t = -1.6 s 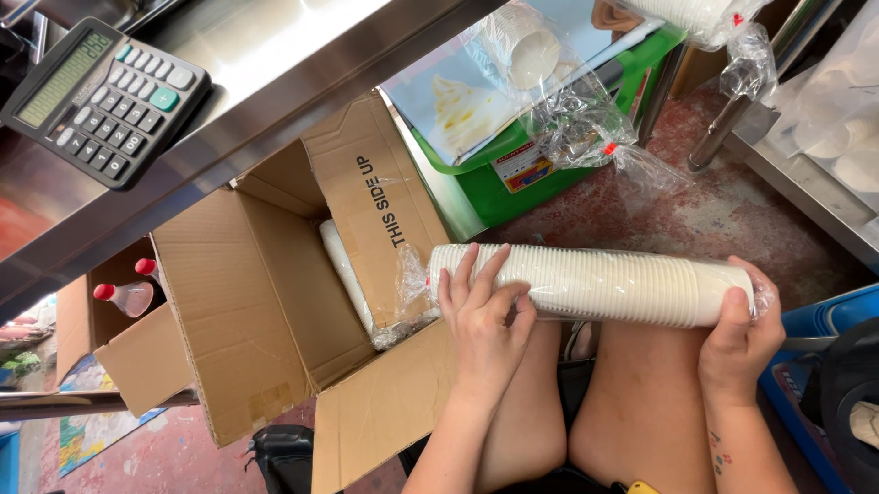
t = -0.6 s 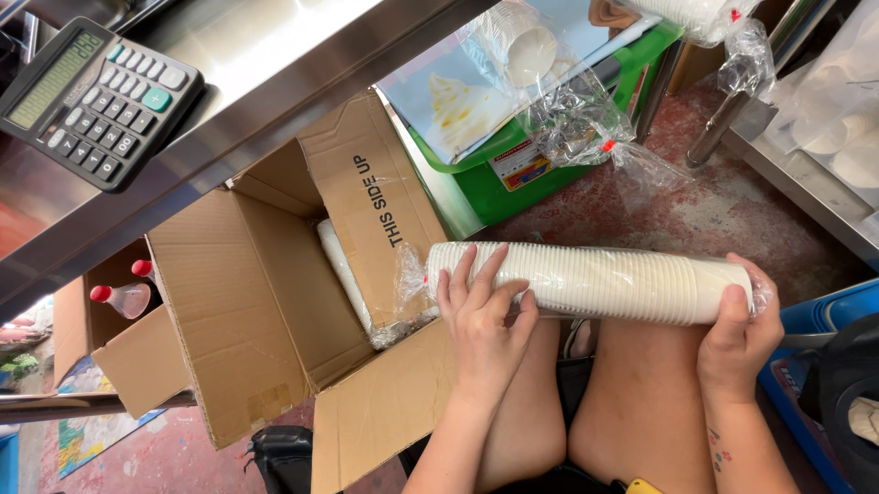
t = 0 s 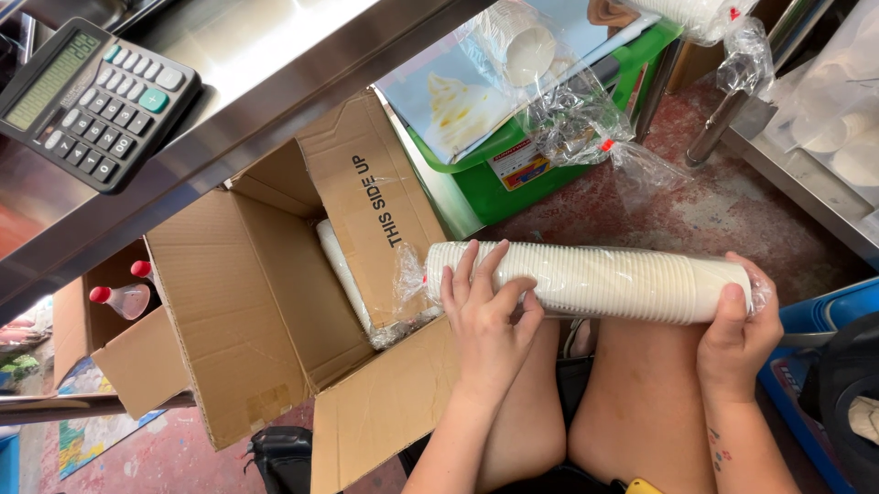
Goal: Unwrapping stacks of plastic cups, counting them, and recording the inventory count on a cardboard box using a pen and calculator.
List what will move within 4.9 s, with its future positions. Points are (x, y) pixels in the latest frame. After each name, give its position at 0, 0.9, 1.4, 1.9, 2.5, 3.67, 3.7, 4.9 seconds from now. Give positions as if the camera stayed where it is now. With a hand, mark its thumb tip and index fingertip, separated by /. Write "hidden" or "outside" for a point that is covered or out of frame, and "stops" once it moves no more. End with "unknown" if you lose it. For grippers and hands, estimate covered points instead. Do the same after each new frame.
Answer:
left hand: (525, 294)/(531, 292) (525, 293)/(531, 296) (526, 294)/(532, 294) (535, 290)/(534, 296) (534, 292)/(541, 296) (544, 292)/(550, 295) (544, 292)/(551, 295) (554, 292)/(552, 294)

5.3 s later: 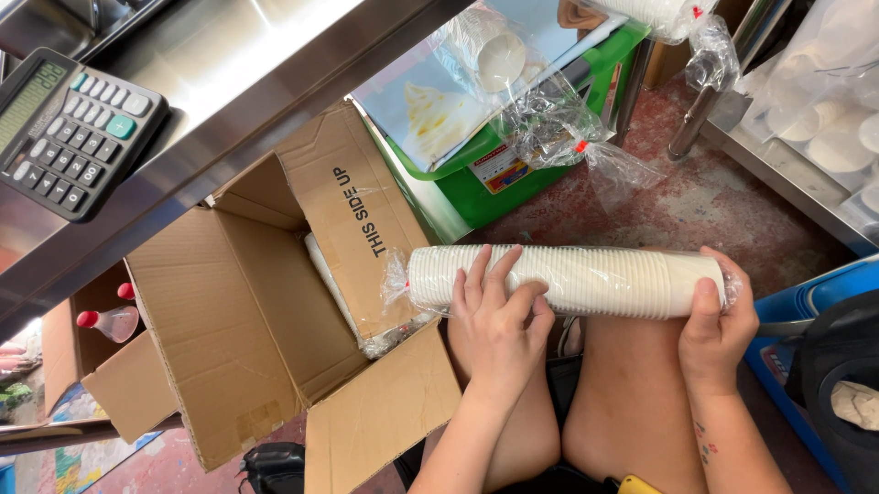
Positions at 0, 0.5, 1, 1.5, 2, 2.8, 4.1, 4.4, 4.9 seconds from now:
left hand: (535, 295)/(541, 295) (537, 299)/(548, 295) (537, 299)/(550, 294) (555, 293)/(551, 296) (552, 294)/(554, 297) (559, 300)/(571, 292) (580, 300)/(592, 294) (576, 303)/(592, 294) (591, 299)/(589, 295)

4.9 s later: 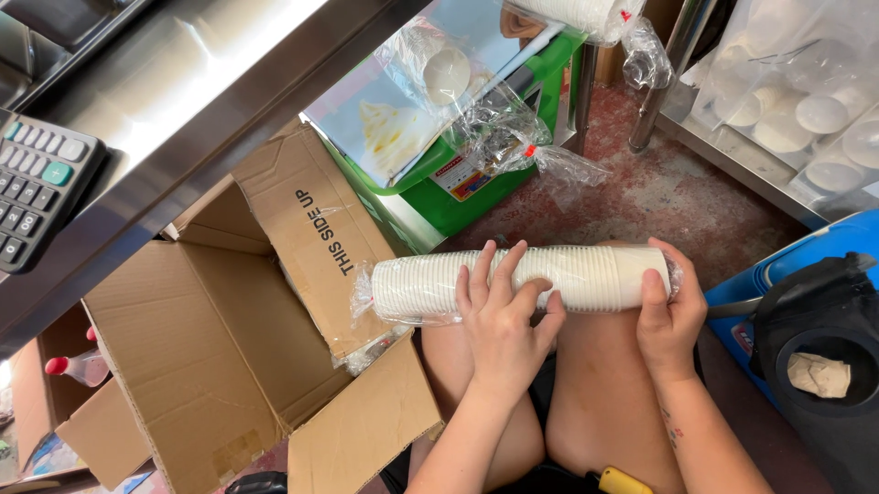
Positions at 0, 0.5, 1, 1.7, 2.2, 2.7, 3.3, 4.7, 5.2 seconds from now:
wrapped stack of white cups: (522, 281) (520, 281) (519, 281) (518, 284) (518, 284) (518, 283) (516, 284) (235, 291) (292, 299)
left hand: (549, 296)/(546, 291) (553, 295)/(561, 286) (552, 297)/(566, 291) (570, 296)/(565, 291) (572, 295)/(580, 285) (577, 296)/(586, 288) (593, 295)/(586, 287) (245, 310)/(204, 308) outside

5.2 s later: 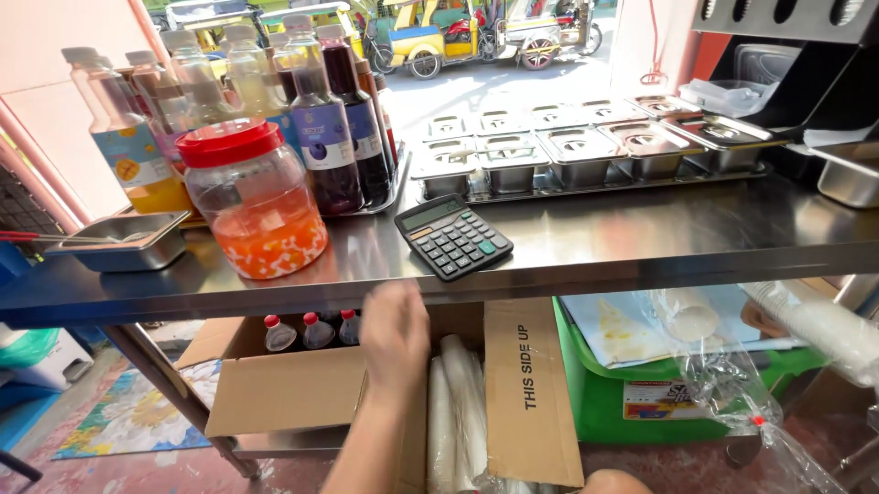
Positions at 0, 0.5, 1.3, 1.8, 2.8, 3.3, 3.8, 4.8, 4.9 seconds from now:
wrapped stack of white cups: (821, 325) (821, 325) (821, 325) (821, 325) (821, 325) (821, 325) (821, 325) (821, 330) (838, 341)
left hand: (414, 295)/(415, 294) (400, 221)/(403, 228) (398, 202)/(404, 200) (400, 203)/(406, 200) (401, 204)/(406, 203) (401, 205)/(406, 203) (402, 207)/(405, 206) (393, 212)/(387, 203) (398, 225)/(396, 214)

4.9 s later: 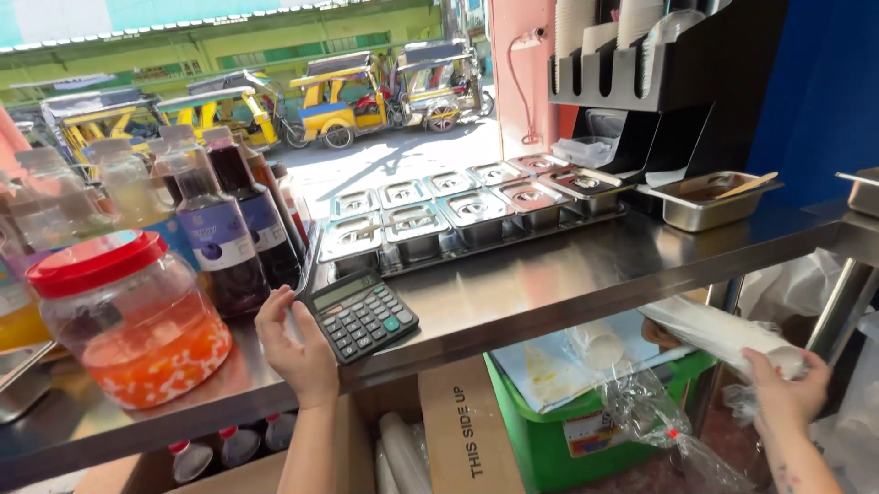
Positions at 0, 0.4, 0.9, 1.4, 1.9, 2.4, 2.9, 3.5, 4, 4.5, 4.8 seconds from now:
wrapped stack of white cups: (717, 333) (726, 403) outside outside outside outside outside outside stops
left hand: (298, 308)/(295, 297) (490, 454)/(493, 441) outside outside/(532, 467) outside outside outside outside outside outside outside

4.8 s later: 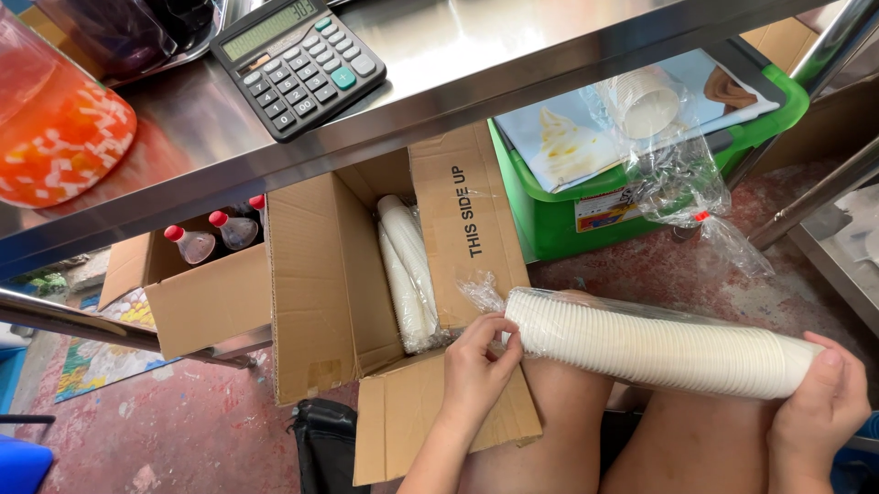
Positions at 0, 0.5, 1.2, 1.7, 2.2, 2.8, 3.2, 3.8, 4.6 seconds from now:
left hand: (514, 339)/(516, 335) (517, 340)/(521, 337) (522, 330)/(528, 321) (523, 331)/(538, 322) (538, 333)/(542, 326) (548, 331)/(545, 328) (549, 329)/(562, 323) (558, 332)/(567, 325) (569, 332)/(592, 323)

